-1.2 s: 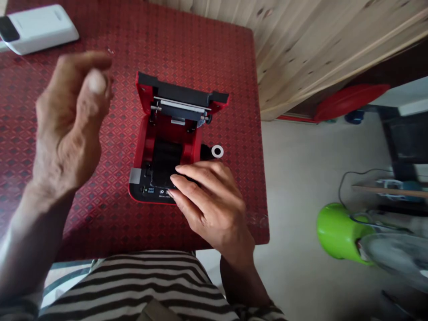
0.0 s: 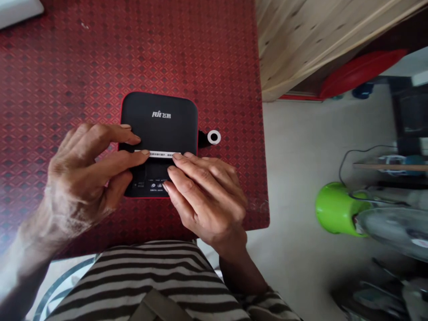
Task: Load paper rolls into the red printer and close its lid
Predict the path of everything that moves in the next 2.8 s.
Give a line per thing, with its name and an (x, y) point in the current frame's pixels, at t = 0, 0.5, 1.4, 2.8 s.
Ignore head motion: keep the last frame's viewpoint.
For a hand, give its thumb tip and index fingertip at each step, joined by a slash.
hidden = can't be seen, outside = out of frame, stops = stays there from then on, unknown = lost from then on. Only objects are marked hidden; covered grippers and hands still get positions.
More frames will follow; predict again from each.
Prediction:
left hand: (129, 170)/(155, 160) (111, 165)/(112, 157) (126, 162)/(124, 159) (131, 162)/(128, 137)
right hand: (168, 183)/(166, 173) (230, 176)/(215, 173) (216, 170)/(206, 177) (155, 131)/(141, 125)

